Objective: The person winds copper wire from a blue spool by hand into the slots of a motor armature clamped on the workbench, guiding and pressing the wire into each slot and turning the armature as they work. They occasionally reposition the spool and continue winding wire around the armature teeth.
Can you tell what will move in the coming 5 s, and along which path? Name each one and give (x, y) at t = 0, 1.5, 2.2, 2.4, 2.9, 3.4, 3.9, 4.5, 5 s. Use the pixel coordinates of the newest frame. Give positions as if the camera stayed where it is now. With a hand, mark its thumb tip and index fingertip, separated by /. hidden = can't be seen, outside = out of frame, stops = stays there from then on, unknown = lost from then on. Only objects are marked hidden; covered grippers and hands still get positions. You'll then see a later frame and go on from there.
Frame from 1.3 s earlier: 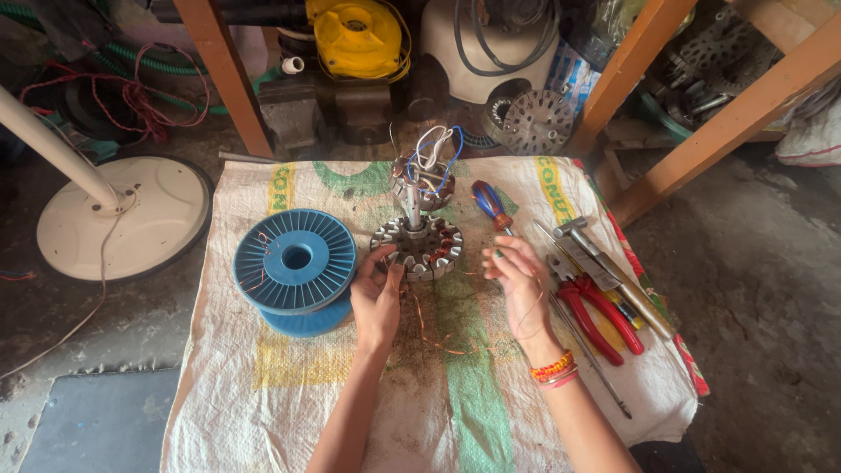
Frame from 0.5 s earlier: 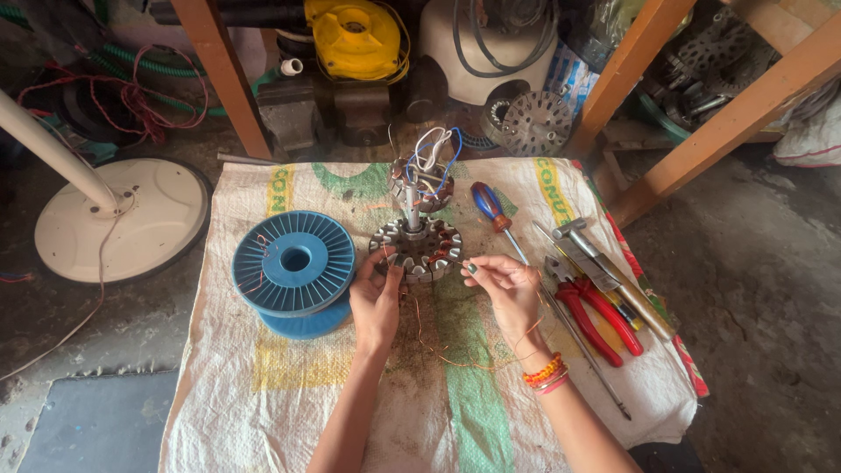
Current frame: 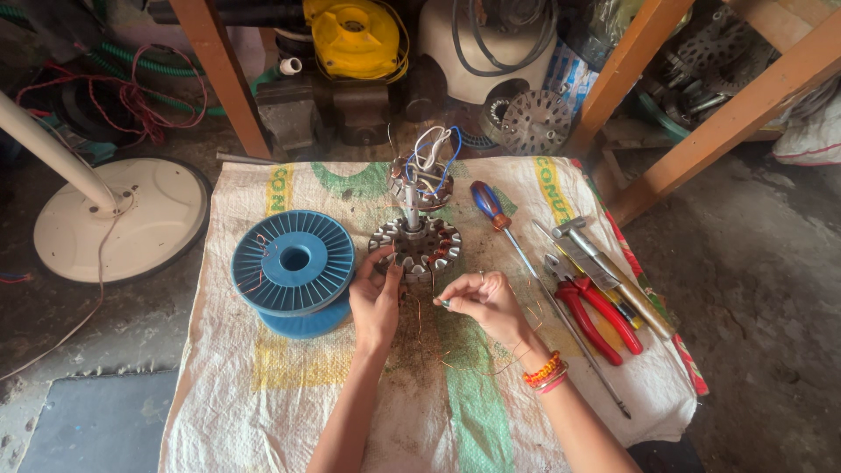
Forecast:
thin copper wire: (473, 357) (479, 352) (456, 357) (395, 333) (428, 308) (373, 276) (344, 324) (427, 303) (426, 279)
left hand: (396, 265)/(393, 248) (397, 266)/(392, 249) (391, 313)/(360, 281) (407, 353)/(412, 330) (435, 317)/(446, 335) (318, 196)/(321, 193) (249, 286)/(264, 259) (352, 319)/(351, 322) (346, 216)/(350, 213)
right hand: (450, 303)/(443, 298) (545, 259)/(542, 250) (549, 268)/(540, 244) (408, 330)/(388, 303) (428, 291)/(401, 285) (412, 346)/(397, 328) (454, 344)/(441, 319) (506, 299)/(501, 275) (499, 329)/(499, 298)

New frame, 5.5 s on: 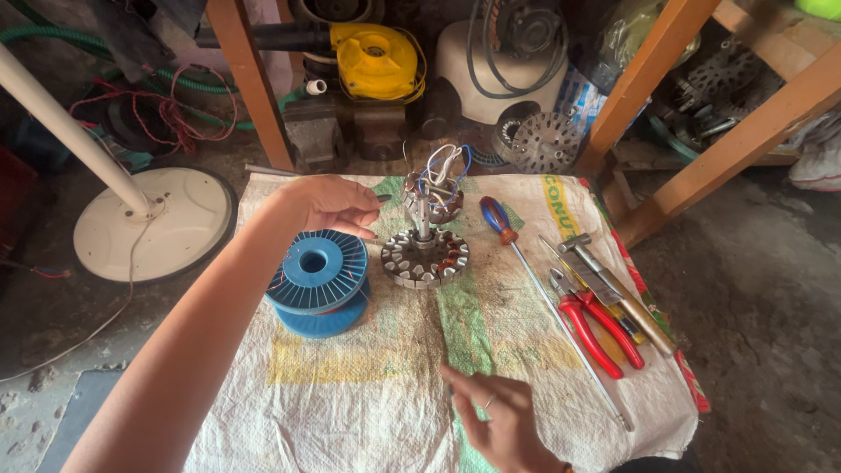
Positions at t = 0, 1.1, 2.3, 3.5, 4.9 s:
thin copper wire: (410, 309) (357, 359) (680, 315) (450, 338) (363, 314)
left hand: (378, 207)/(379, 204) (263, 251)/(282, 252) (431, 351)/(423, 322) (449, 316)/(458, 300) (298, 135)/(302, 137)
right hand: (456, 388)/(444, 366) (463, 420)/(445, 415) (635, 287)/(608, 277) (481, 382)/(447, 375) (432, 399)/(405, 378)

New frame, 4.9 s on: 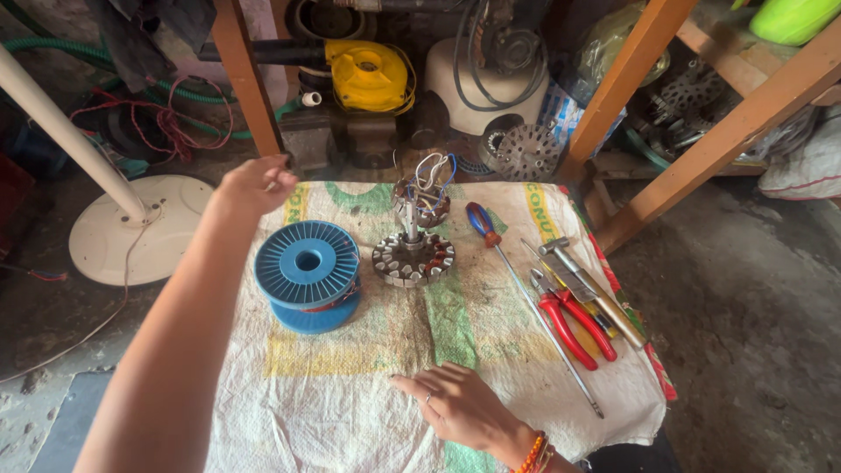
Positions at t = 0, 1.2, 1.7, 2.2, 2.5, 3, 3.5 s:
thin copper wire: (355, 315) (418, 335) (419, 320) (433, 314) (400, 308) (335, 260) (320, 316)
left hand: (293, 144)/(297, 145) (382, 352)/(383, 330) (394, 344)/(377, 327) (417, 257)/(420, 267) (380, 210)/(388, 218) (305, 192)/(306, 177) (254, 249)/(260, 248)
right hand: (421, 397)/(395, 377) (462, 343)/(457, 341) (474, 333)/(469, 336) (457, 358)/(450, 351) (434, 385)/(430, 347) (392, 380)/(379, 347) (375, 379)/(358, 355)

